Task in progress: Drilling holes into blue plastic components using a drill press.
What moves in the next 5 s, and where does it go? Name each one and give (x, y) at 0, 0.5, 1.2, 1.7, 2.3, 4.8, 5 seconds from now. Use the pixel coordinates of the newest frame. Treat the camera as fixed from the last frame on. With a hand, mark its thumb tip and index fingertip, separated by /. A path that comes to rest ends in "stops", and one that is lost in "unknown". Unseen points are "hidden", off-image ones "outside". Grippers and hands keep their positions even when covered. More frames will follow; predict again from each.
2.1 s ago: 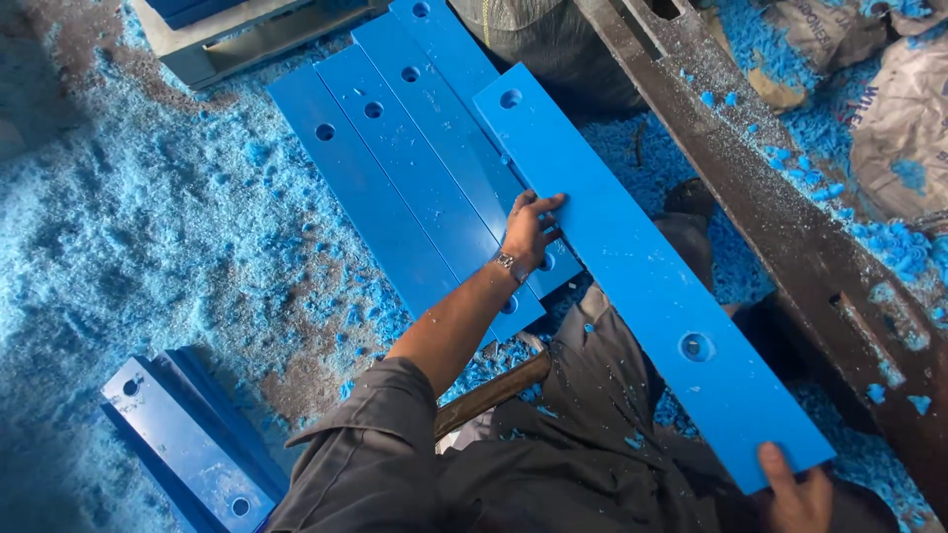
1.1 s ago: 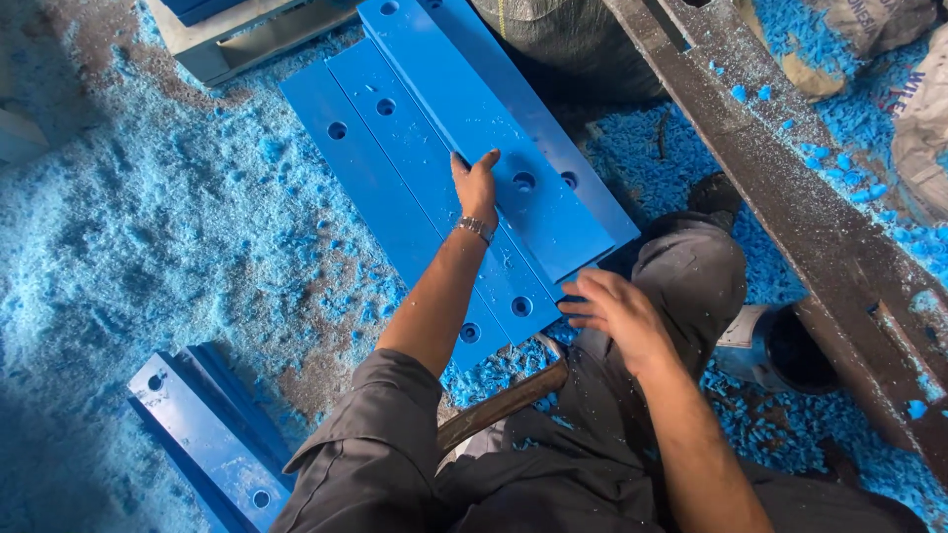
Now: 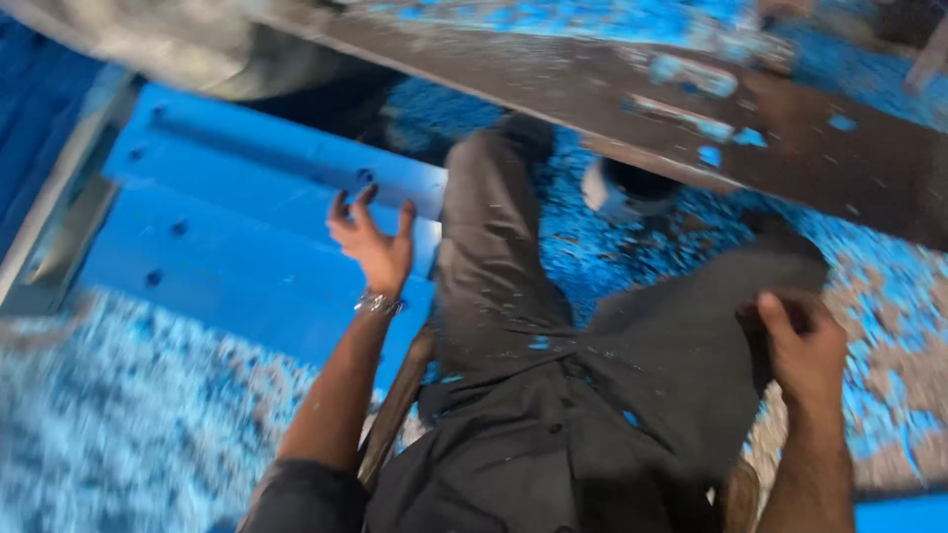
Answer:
blue plastic plank with holes: hidden outside outside outside outside (508, 168) (493, 171)
left hand: (408, 209)/(370, 191) (816, 369)/(838, 350) (794, 360)/(800, 338) (788, 355)/(785, 329) (785, 358)/(784, 332) unknown
right hand: (762, 298)/(762, 295) (663, 457)/(667, 467) (761, 453)/(801, 520) (719, 435)/(737, 482) (727, 381)/(754, 448) (793, 177)/(729, 197) (767, 163)/(709, 183)

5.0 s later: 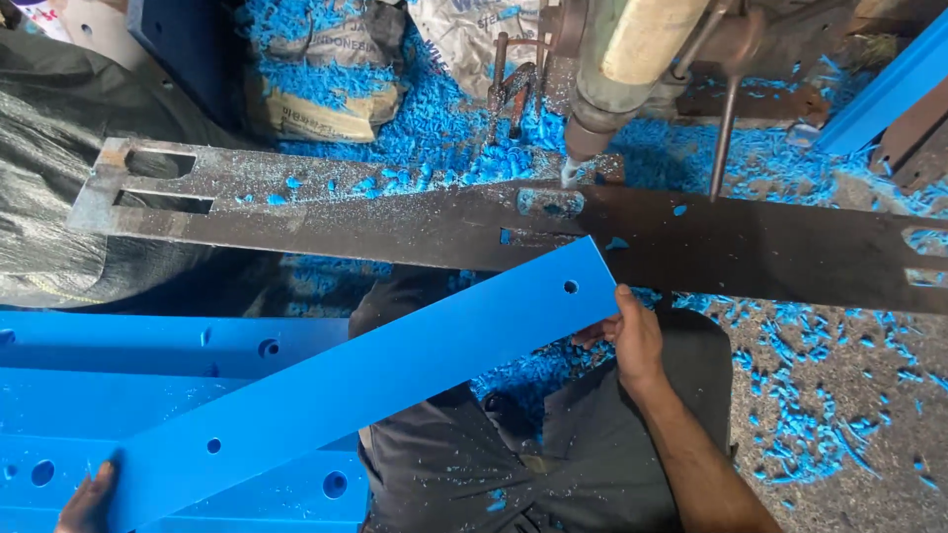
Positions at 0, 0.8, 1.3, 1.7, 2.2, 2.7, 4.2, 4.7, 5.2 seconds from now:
blue plastic plank with holes: (370, 378) (377, 358) (412, 242) (379, 284) (351, 300) (359, 282) (355, 294) stops
drill press feed handle: (730, 104) (730, 104) (730, 104) (694, 93) (703, 97) (701, 97) (729, 133) (677, 88) (676, 87)
right hand: (626, 288)/(588, 305) (610, 269)/(601, 271) (697, 181)/(707, 162) (695, 162)/(669, 186) (700, 170)/(682, 208) (702, 160)/(683, 195) (874, 38)/(840, 55) (879, 101)/(823, 109) (819, 44)/(812, 73)

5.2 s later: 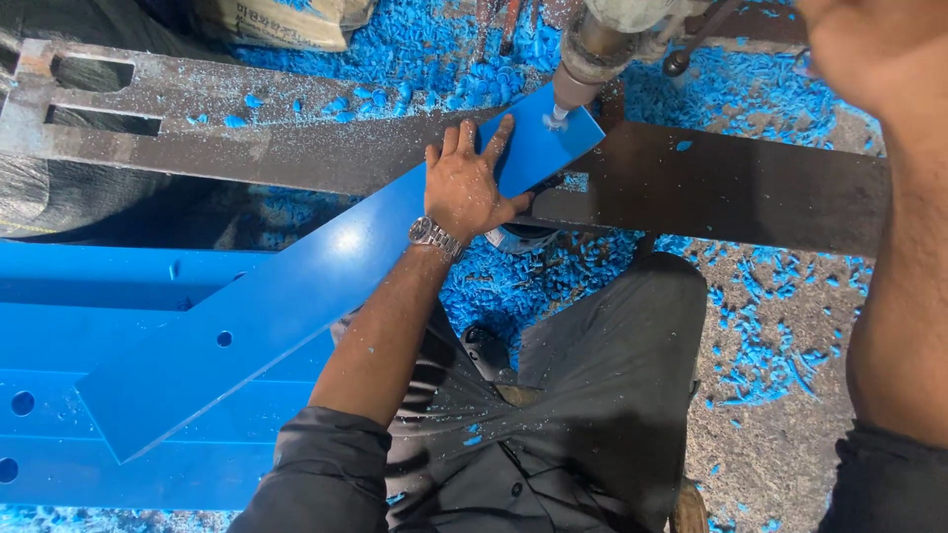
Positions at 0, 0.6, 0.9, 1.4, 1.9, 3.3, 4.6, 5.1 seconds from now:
drill press feed handle: (711, 22) (793, 14) (786, 17) (788, 25) (782, 21) (793, 49) (767, 42) (767, 47)
left hand: (528, 206)/(509, 113) (530, 203)/(509, 111) (530, 203)/(510, 110) (531, 204)/(509, 107) (530, 206)/(508, 110) (504, 229)/(451, 143) (499, 234)/(445, 148) (494, 238)/(441, 152)
right hand: outside/(864, 11) (781, 29)/(794, 51) (776, 25)/(779, 32) (771, 30)/(777, 29) (758, 40)/(769, 39) (746, 70)/(745, 116) (726, 63)/(717, 100) (720, 62)/(717, 109)

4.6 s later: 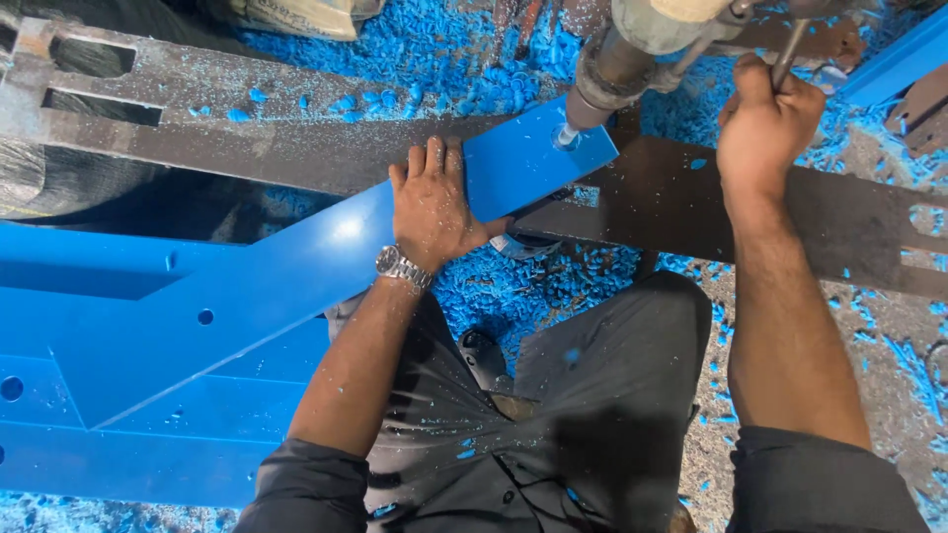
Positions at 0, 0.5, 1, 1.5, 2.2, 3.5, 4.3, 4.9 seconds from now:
drill press feed handle: (792, 44) (791, 49) (789, 52) (794, 63) (791, 51) (788, 48) (793, 48) (796, 67)
left hand: (508, 230)/(456, 139) (502, 234)/(453, 143) (501, 233)/(452, 141) (503, 235)/(455, 143) (504, 239)/(456, 147) (501, 245)/(453, 155) (499, 247)/(449, 153) (506, 255)/(458, 160)
right hand: (749, 64)/(737, 102) (743, 63)/(736, 111) (757, 59)/(736, 106) (766, 65)/(746, 113) (760, 53)/(740, 103) (764, 68)/(741, 101) (769, 42)/(740, 71) (782, 57)/(778, 62)

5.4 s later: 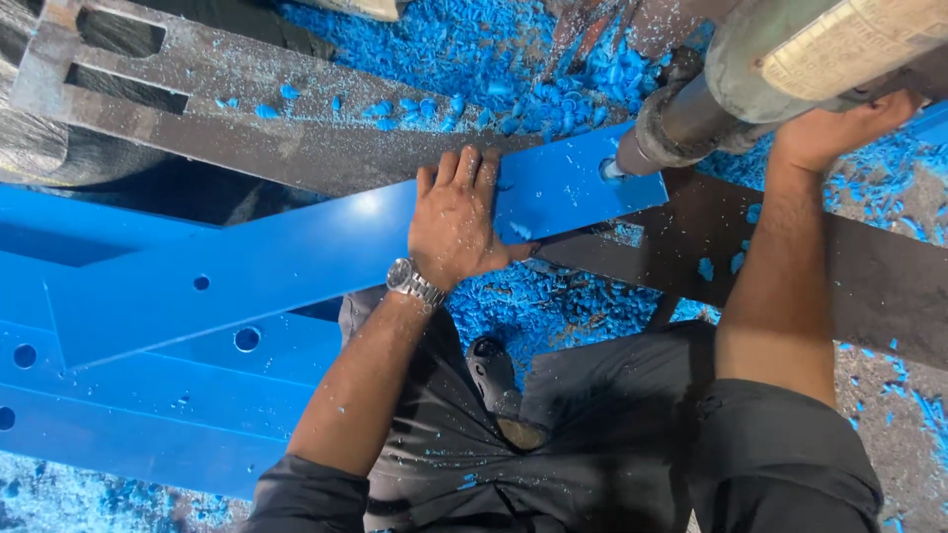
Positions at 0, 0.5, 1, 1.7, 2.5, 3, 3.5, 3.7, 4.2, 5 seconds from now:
blue plastic plank with holes: (355, 241) (359, 251) (359, 249) (355, 250) (353, 245) (358, 294) (343, 321) (340, 308) (329, 319) (361, 328)
drill press feed handle: (889, 89) hidden hidden outside outside outside stops
left hand: (528, 256)/(487, 148) (534, 253)/(491, 148) (535, 253)/(496, 146) (538, 240)/(493, 139) (537, 252)/(495, 148) (524, 338)/(509, 223) (516, 395)/(536, 295) (514, 397)/(539, 298) (513, 402)/(536, 304) (520, 499)/(519, 478)
right hand: (871, 120)/(900, 71) (853, 66)/(906, 57) (880, 67)/(895, 54) outside unknown

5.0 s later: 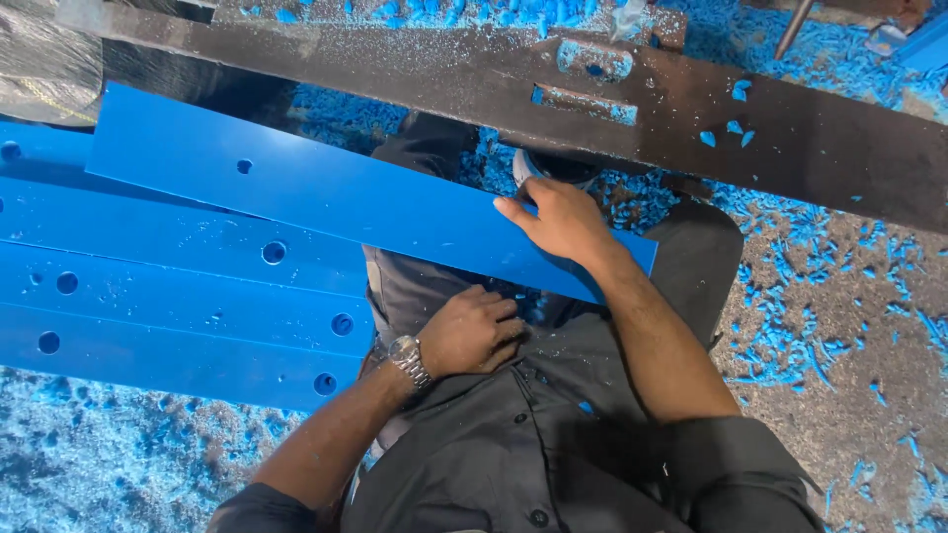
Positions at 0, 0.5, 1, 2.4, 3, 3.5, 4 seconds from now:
blue plastic plank with holes: (370, 200) (332, 195) (295, 55) (460, 177) (471, 148) (464, 118) (454, 117)
drill press feed handle: (795, 25) (795, 25) (795, 25) (795, 25) (795, 25) outside outside
left hand: (514, 352)/(513, 333) (408, 270)/(402, 261) (406, 185)/(387, 139) (466, 125)/(427, 139) (518, 179)/(514, 97) (512, 149)/(520, 68) (501, 148)/(510, 58)
right hand: (501, 203)/(525, 197) (467, 208)/(510, 198) (549, 203)/(570, 174) (516, 186)/(495, 206) (544, 172)/(533, 186) (768, 20)/(789, 17) (773, 20)/(757, 36)

